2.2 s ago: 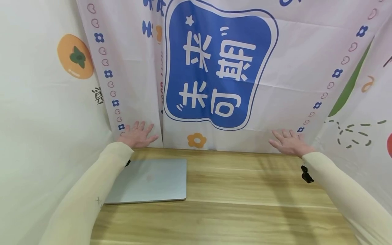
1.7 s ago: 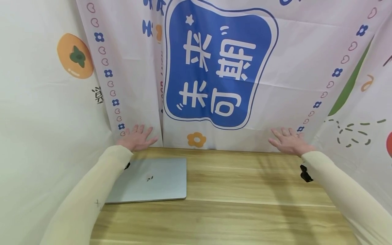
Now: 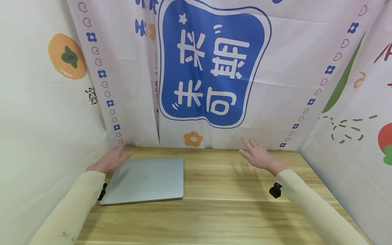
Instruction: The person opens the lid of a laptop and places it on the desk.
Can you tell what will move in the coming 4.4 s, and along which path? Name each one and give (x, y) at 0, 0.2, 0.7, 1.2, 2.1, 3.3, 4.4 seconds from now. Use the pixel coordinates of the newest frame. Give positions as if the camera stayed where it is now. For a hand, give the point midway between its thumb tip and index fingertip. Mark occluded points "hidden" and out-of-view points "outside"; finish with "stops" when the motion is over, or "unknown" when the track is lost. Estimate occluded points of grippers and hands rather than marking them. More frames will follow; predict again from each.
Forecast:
left hand: (125, 146) (123, 148) (121, 151) (117, 154) (116, 158) (114, 170) (121, 168)
right hand: (235, 143) (231, 146) (218, 153) (201, 160) (180, 176) (169, 194) (178, 190)

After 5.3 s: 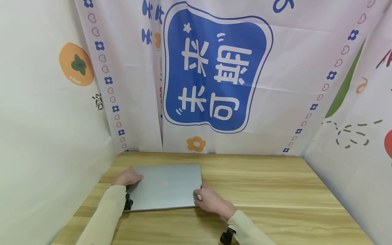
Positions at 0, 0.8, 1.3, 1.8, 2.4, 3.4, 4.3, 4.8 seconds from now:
silver laptop: (164, 186) (171, 187) (176, 187) (180, 187) (183, 189) (194, 189) (204, 189) (208, 190)
left hand: (132, 173) (140, 174) (145, 176) (150, 177) (154, 179) (164, 178) (174, 176) (177, 178)
right hand: (189, 199) (196, 199) (200, 200) (204, 202) (210, 203) (221, 205) (233, 206) (237, 207)

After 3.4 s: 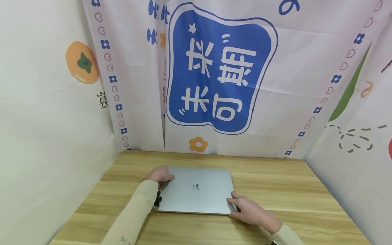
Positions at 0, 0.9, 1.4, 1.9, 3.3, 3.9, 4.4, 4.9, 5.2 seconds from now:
silver laptop: (195, 189) (206, 190) (209, 190) (212, 192) (217, 193) stops
left hand: (166, 177) (175, 175) (179, 177) (181, 179) (185, 181) (184, 180) stops
right hand: (222, 206) (234, 207) (238, 208) (241, 210) (246, 211) (236, 203) (228, 199) (221, 191) (215, 196)

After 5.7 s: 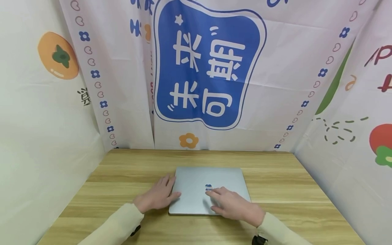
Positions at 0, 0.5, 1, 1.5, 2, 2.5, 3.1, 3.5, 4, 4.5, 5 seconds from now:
left hand: (173, 184) (172, 191) (171, 197) unknown
right hand: (203, 199) (203, 204) (205, 209) (202, 210) (197, 212) (195, 214) (195, 215) (197, 214) (203, 210) (206, 207) (207, 202)

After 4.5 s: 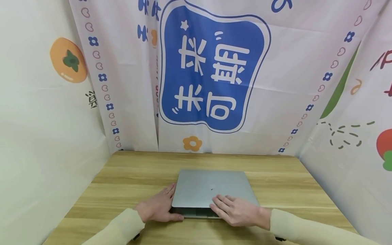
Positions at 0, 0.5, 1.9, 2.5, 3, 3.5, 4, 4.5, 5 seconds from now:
silver laptop: (213, 192) (214, 192) (213, 191) (214, 191) (213, 191) (214, 189) (214, 188) (214, 186) (214, 183)
right hand: (210, 210) (211, 204) (213, 186) (213, 181) (216, 172) (216, 167) (217, 163) (219, 160) (218, 152)

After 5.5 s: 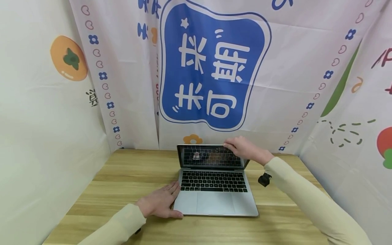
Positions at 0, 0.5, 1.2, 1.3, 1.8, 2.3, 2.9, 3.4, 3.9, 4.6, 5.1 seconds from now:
right hand: (218, 148) (219, 145) (222, 141) (222, 140) (223, 138) (225, 135) (229, 131) (231, 131) (232, 130) stops

